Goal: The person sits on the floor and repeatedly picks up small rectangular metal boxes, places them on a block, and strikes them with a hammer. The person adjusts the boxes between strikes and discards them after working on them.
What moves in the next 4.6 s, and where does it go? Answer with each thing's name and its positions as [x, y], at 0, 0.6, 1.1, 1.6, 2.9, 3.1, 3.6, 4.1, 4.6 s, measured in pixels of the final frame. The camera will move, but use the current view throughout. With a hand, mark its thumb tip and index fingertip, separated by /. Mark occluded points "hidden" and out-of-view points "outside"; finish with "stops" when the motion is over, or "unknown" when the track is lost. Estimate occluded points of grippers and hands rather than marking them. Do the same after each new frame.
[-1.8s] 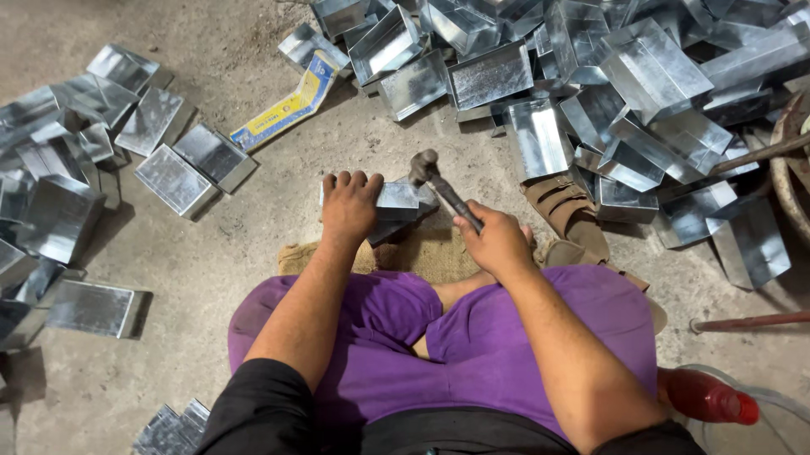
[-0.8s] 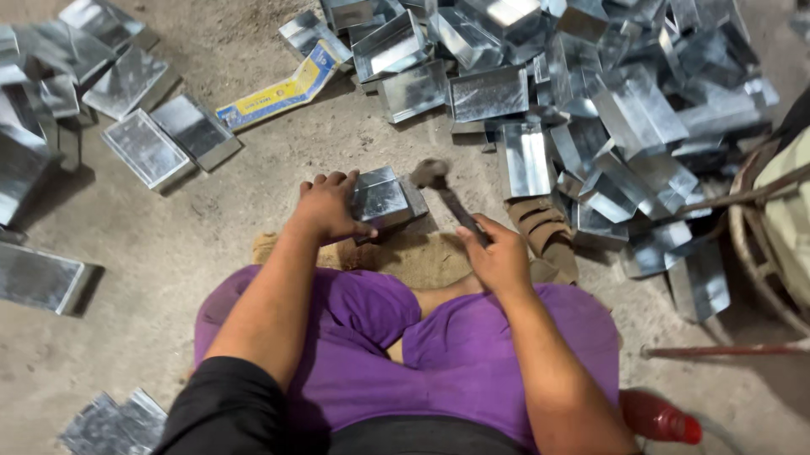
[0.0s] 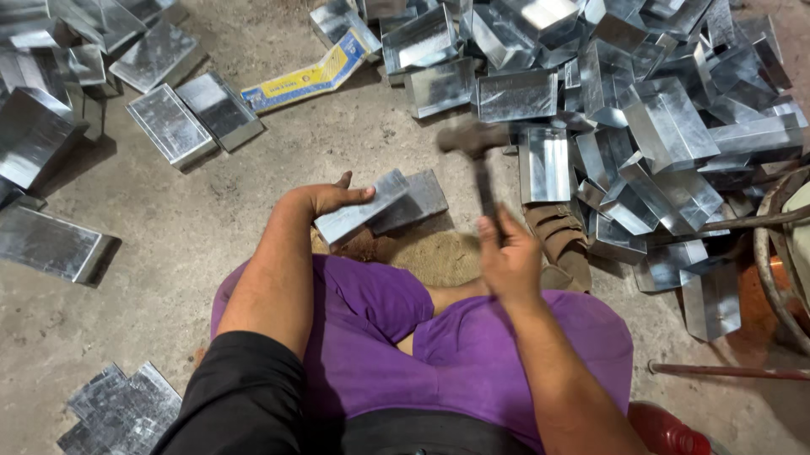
ball-peen hammer: [482, 174] [472, 189] [444, 206] [445, 209] [423, 228] [418, 232] [520, 179] [448, 197] [680, 183]
rectangular sheet-metal box: [362, 207] [372, 191] [377, 189] [377, 192] [372, 189] [372, 190] [374, 188] [373, 189] [424, 196]
left hand: [372, 198]/[344, 177] [373, 228]/[363, 162] [374, 227]/[375, 159] [378, 229]/[373, 161] [350, 176]/[344, 172] [350, 175]/[343, 172] [376, 178]/[382, 169] [383, 183]/[385, 174] [394, 198]/[398, 170]
right hand: [481, 228]/[479, 222] [473, 224]/[476, 218] [454, 233]/[457, 228] [455, 239]/[457, 237] [439, 255]/[443, 244] [432, 255]/[438, 240] [514, 221]/[521, 208] [465, 228]/[471, 215] [607, 237]/[609, 218]

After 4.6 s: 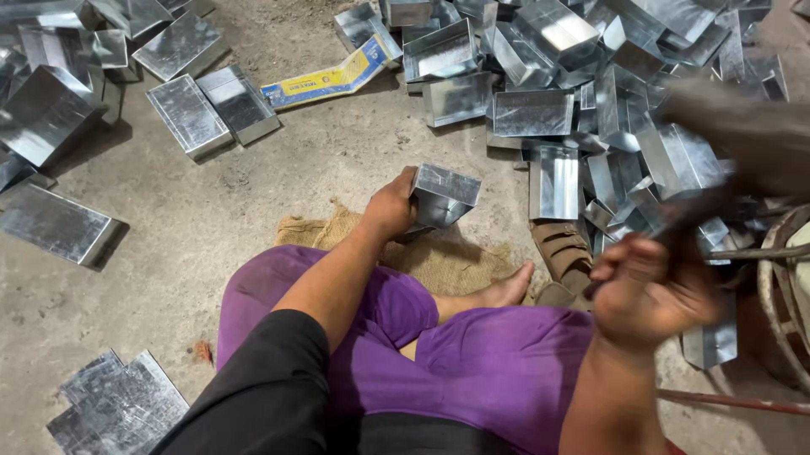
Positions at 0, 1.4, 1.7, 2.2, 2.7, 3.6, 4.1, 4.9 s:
ball-peen hammer: [709, 200] [504, 193] [516, 195] [473, 214] [686, 286] [545, 199] [484, 204] [496, 207]
rectangular sheet-metal box: [442, 198] [400, 201] [397, 196] [404, 195] [378, 205] [399, 193] [399, 192] [405, 184]
left hand: [413, 197]/[419, 171] [404, 185]/[415, 176] [410, 199]/[392, 163] [397, 230]/[398, 161] [386, 197]/[357, 175] [388, 228]/[397, 162] [399, 228]/[393, 155] [408, 219]/[398, 152]
right hand: [634, 246]/[635, 229] [499, 226]/[503, 224] [511, 230]/[516, 223] [481, 240]/[486, 233] [751, 307]/[721, 288] [527, 234]/[535, 226] [486, 240]/[491, 234] [496, 241]/[505, 231]

